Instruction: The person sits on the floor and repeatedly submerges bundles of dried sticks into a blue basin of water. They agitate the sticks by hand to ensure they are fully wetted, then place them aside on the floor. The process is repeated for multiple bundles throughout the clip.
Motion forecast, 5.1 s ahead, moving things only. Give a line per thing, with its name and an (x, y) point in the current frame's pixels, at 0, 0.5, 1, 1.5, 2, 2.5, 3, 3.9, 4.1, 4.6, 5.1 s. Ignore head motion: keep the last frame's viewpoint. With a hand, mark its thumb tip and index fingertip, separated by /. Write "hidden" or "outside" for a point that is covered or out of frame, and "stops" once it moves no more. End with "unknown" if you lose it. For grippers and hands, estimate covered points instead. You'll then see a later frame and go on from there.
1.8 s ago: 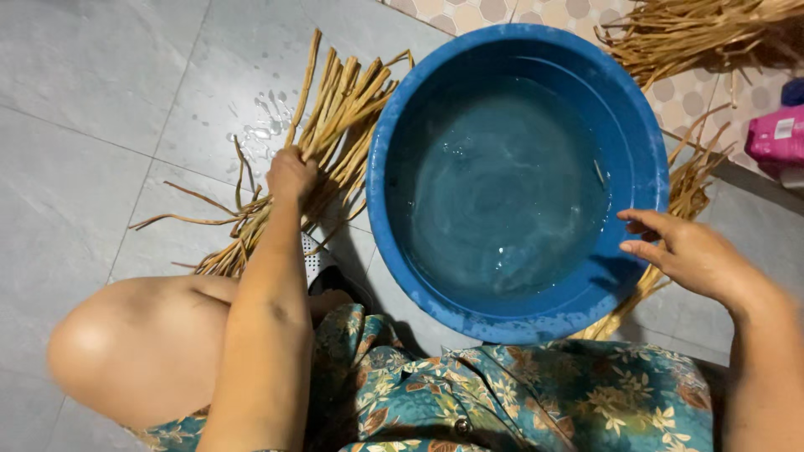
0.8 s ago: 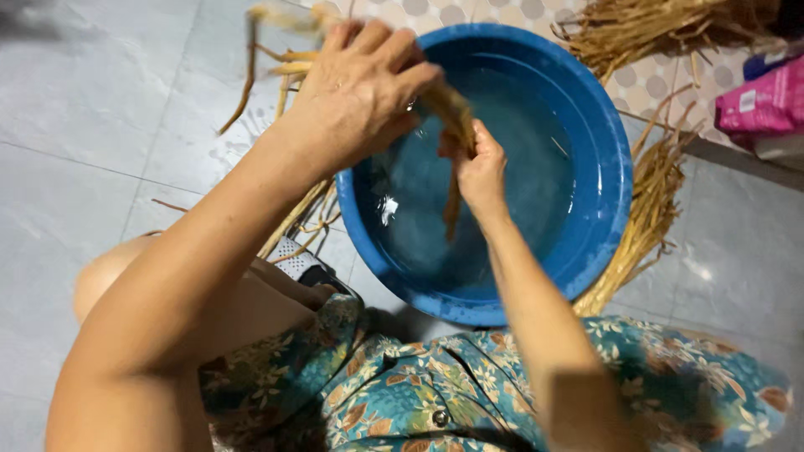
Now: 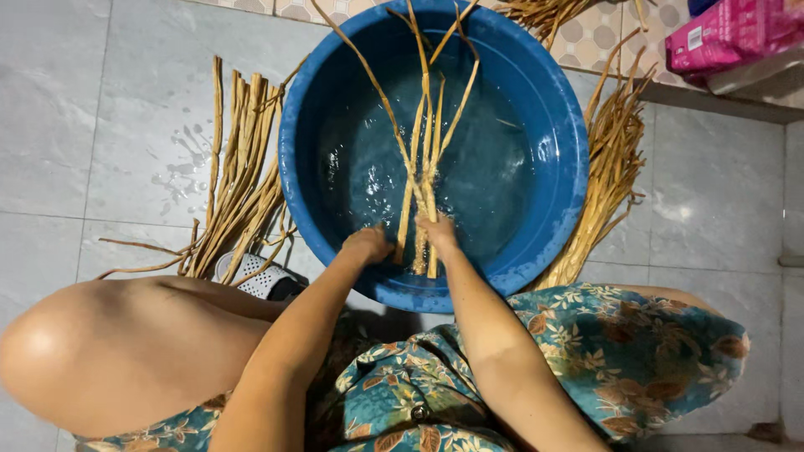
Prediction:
bundle of dried tan sticks: (425, 163) (424, 158) (418, 121) (403, 99) (377, 100) (411, 128) (330, 99) (334, 122) (326, 105) (352, 157) (335, 107)
left hand: (397, 240)/(383, 223) (376, 213)/(370, 211) (401, 174)/(391, 149) (385, 161)/(375, 175) (341, 145)/(342, 139) (371, 176)/(362, 186) (271, 129)/(274, 126) (227, 118)/(238, 126) (254, 125)/(262, 129) (252, 153)/(255, 168) (291, 153)/(281, 168)
right hand: (409, 208)/(411, 209) (414, 211)/(421, 214) (401, 158)/(392, 169) (380, 131)/(372, 151) (462, 106)/(427, 125) (419, 126)/(417, 129) (424, 108)/(425, 105) (462, 131)/(469, 131) (384, 94)/(379, 93) (429, 140)/(426, 151) (345, 91)/(334, 101)

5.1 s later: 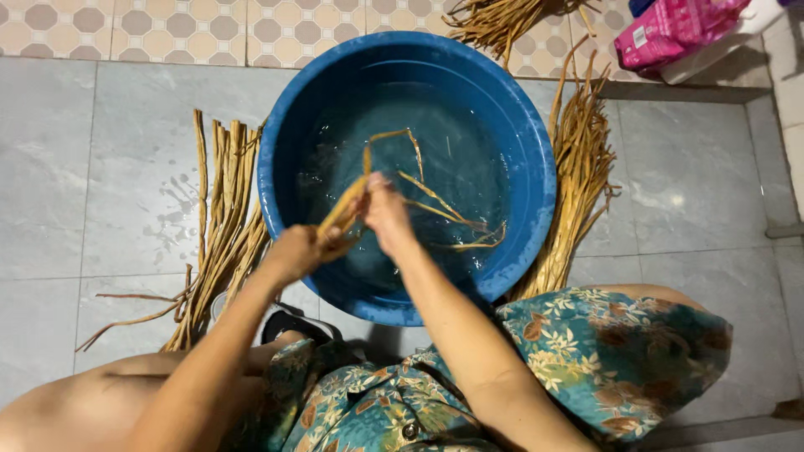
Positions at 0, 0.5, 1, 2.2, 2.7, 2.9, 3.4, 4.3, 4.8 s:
bundle of dried tan sticks: (371, 188) (363, 226) (357, 178) (323, 150) (384, 195) (407, 236) (381, 179) (366, 160) (399, 236)
left hand: (340, 234)/(328, 246) (283, 236)/(286, 239) (357, 247)/(348, 228) (224, 192)/(238, 197) (368, 276)/(357, 281) (338, 269)/(337, 270) (334, 229)/(326, 230) (289, 208)/(291, 223) (326, 264)/(330, 258)
right hand: (377, 174)/(366, 181) (471, 195)/(460, 202) (341, 205)/(342, 203) (470, 175)/(492, 183) (368, 208)/(368, 207) (435, 193)/(431, 194) (360, 180)/(357, 182) (411, 170)/(399, 184) (435, 193)/(436, 199)

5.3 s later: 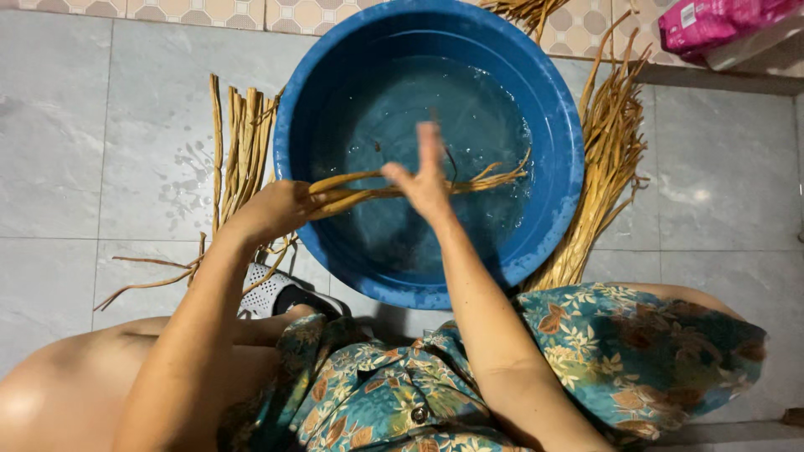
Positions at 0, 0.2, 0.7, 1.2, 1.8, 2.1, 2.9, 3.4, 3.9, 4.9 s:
bundle of dried tan sticks: (396, 190) (407, 204) (436, 232) (372, 208) (374, 188) (398, 192) (399, 197) (418, 215) (415, 220) (371, 184)
left hand: (326, 198)/(312, 206) (326, 194)/(319, 210) (331, 195)/(331, 190) (368, 184)/(381, 202) (379, 188)/(385, 207) (405, 207)/(412, 222) (398, 207)/(399, 222) (412, 231)/(406, 252) (411, 233)/(401, 251) (373, 198)/(365, 216)
right hand: (388, 168)/(425, 122) (349, 230)/(343, 199) (412, 224)/(412, 229) (357, 209)/(348, 215) (387, 160)/(381, 179) (459, 140)/(437, 155) (466, 134)/(428, 139) (451, 142)/(437, 146) (428, 145)/(413, 150) (454, 144)/(484, 103)

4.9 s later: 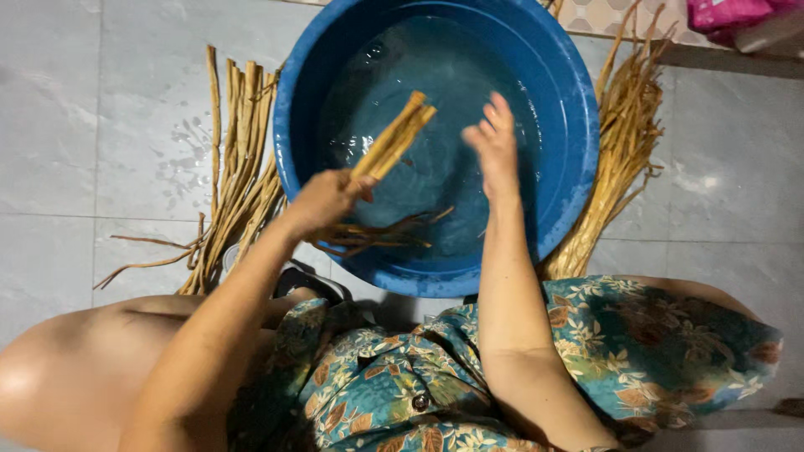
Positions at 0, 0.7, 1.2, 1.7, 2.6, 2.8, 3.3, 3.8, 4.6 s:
bundle of dried tan sticks: (374, 166) (468, 146) (481, 104) outside hidden hidden hidden hidden hidden
bundle of dried tan sticks: hidden hidden hidden hidden (220, 157) (220, 157) (220, 157) (197, 149) (175, 94)
left hand: (376, 181)/(368, 199) (365, 168)/(361, 157) (370, 188)/(367, 178) (367, 190)/(365, 180) (186, 138)/(179, 138) (205, 160)/(197, 167) (224, 168)/(193, 158) (208, 155)/(199, 159) (265, 112)/(256, 85)
right hand: (461, 125)/(495, 82) (433, 209)/(424, 205) (498, 135)/(503, 138) outside (680, 171)/(685, 149) (636, 121)/(641, 86) (597, 132)/(598, 102) (580, 145)/(582, 114) (386, 185)/(362, 69)

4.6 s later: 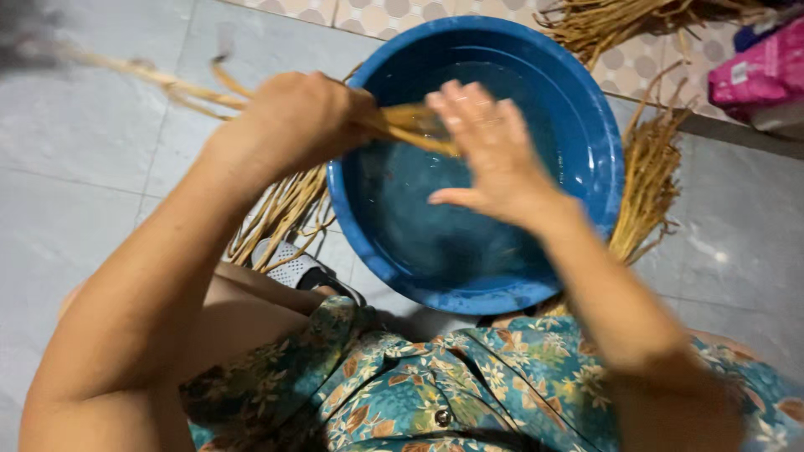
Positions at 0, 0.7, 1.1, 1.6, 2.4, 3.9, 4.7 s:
bundle of dried tan sticks: (301, 110) (465, 156) (475, 167) (455, 144) (468, 137) (440, 142) (406, 115)
left hand: (368, 133)/(363, 112) (424, 219)/(417, 205) (427, 235)/(420, 228) (441, 182)/(455, 201) (452, 168)/(444, 175) (410, 166)/(404, 172) (337, 141)/(339, 164)
right hand: (443, 203)/(445, 111) (437, 208)/(453, 199) (472, 212)/(470, 213) (429, 180)/(416, 187) (514, 147)/(507, 164) (445, 147)/(426, 160) (497, 156)/(476, 172)

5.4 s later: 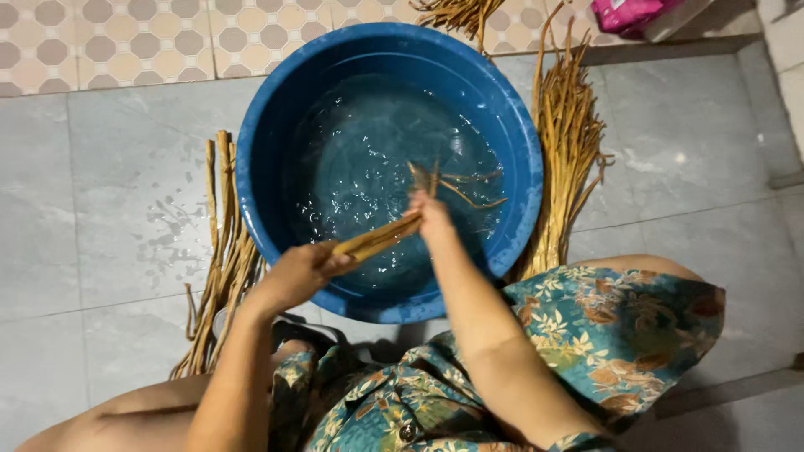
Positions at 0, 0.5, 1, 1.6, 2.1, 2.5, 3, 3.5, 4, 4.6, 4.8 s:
bundle of dried tan sticks: (402, 226) (333, 150) (405, 230) (353, 184) (360, 219) (371, 170) (368, 227) (361, 182) (330, 171) (371, 200) (408, 215)
left hand: (350, 257)/(349, 255) (274, 210)/(280, 221) (343, 262)/(343, 271) (356, 261)/(358, 256) (268, 231)/(285, 241) (353, 241)/(348, 254) (282, 244)/(293, 251) (367, 258)/(361, 258) (253, 211)/(270, 219) (309, 208)/(314, 212) (310, 209)/(315, 208)
right hand: (417, 179)/(412, 184) (406, 164)/(377, 185) (436, 184)/(428, 183) (334, 215)/(332, 218) (474, 181)/(457, 186) (339, 204)/(332, 209) (456, 180)/(448, 183) (336, 218)/(336, 222) (451, 164)/(444, 178) (368, 207)/(361, 201) (395, 234)/(398, 229)

